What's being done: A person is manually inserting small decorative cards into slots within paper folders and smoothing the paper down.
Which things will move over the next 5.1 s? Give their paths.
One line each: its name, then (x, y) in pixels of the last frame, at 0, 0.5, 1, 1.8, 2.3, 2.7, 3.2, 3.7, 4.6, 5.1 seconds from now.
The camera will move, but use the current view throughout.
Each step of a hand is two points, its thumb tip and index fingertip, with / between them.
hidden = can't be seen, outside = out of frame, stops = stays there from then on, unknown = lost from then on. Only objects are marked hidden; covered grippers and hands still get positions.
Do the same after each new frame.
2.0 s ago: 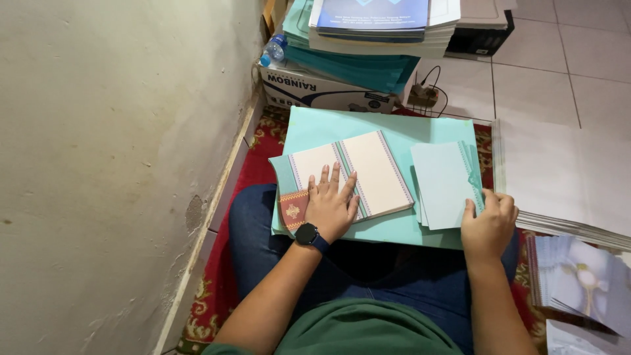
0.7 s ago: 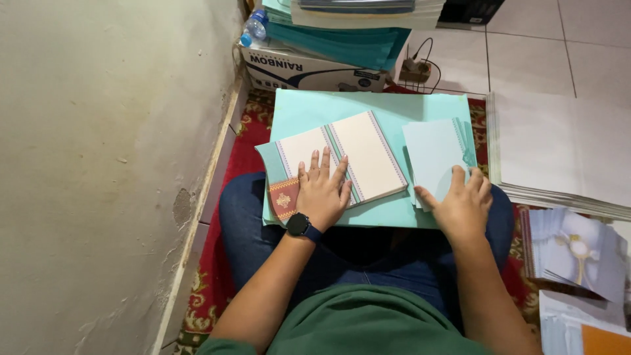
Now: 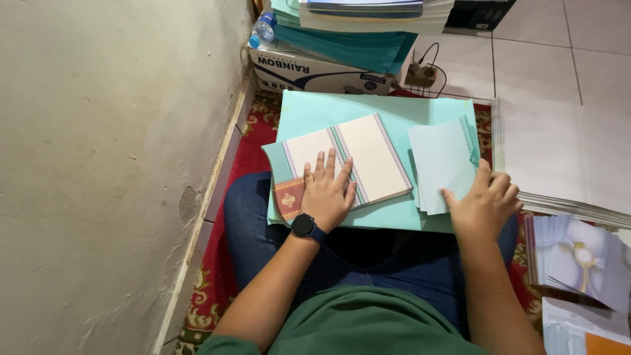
teal and cream folding card with gold ornament: (444, 165) (383, 176) (347, 168) (347, 167) (346, 167) (346, 165) (345, 168) stops
left hand: (354, 184)/(352, 158) (325, 156)/(328, 164) (294, 167)/(294, 177) (296, 164)/(287, 163) (312, 175)/(298, 155) (311, 175)/(303, 153) (316, 181)/(301, 156) (284, 194)/(287, 168) (326, 178)/(314, 152) (327, 181)/(312, 154)
right hand: (442, 192)/(483, 164) (339, 199)/(331, 190) (335, 190)/(339, 171) (338, 196)/(344, 168) (339, 198)/(345, 168) (339, 179)/(339, 158) (332, 175)/(330, 148) (331, 177)/(330, 148) (326, 168)/(322, 143) (318, 151)/(318, 128)

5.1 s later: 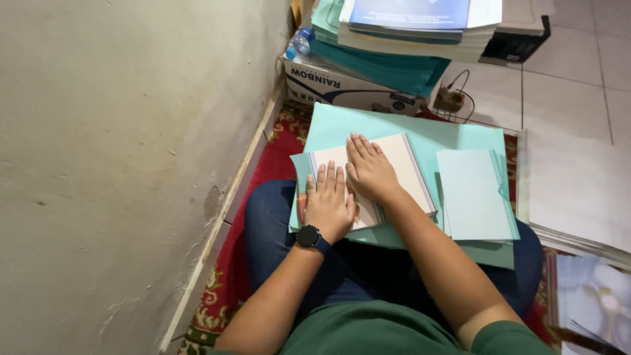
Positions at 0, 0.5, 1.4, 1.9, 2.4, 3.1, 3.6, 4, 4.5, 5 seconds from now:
left hand: (352, 196)/(341, 168) (353, 196)/(330, 170) (348, 180)/(327, 157) (349, 181)/(328, 155) (351, 193)/(333, 168) (338, 174)/(326, 151) (322, 176)/(300, 154) (323, 175)/(315, 153) (349, 197)/(327, 172) (349, 189)/(325, 165)
right hand: (345, 166)/(347, 143) (363, 180)/(360, 156) (361, 181)/(357, 156) (363, 173)/(368, 149) (364, 194)/(362, 167) (360, 230)/(363, 185) (380, 174)/(403, 156) (364, 181)/(367, 160) (358, 185)/(357, 159) (358, 186)/(357, 159)

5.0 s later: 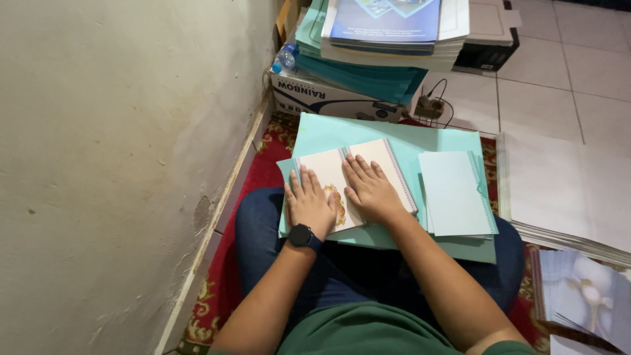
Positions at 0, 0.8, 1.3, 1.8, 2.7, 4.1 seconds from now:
right hand: (344, 190)/(342, 165) (344, 199)/(346, 172) (335, 180)/(340, 155) (344, 194)/(348, 169) (347, 199)/(348, 173) (343, 192)/(344, 165)

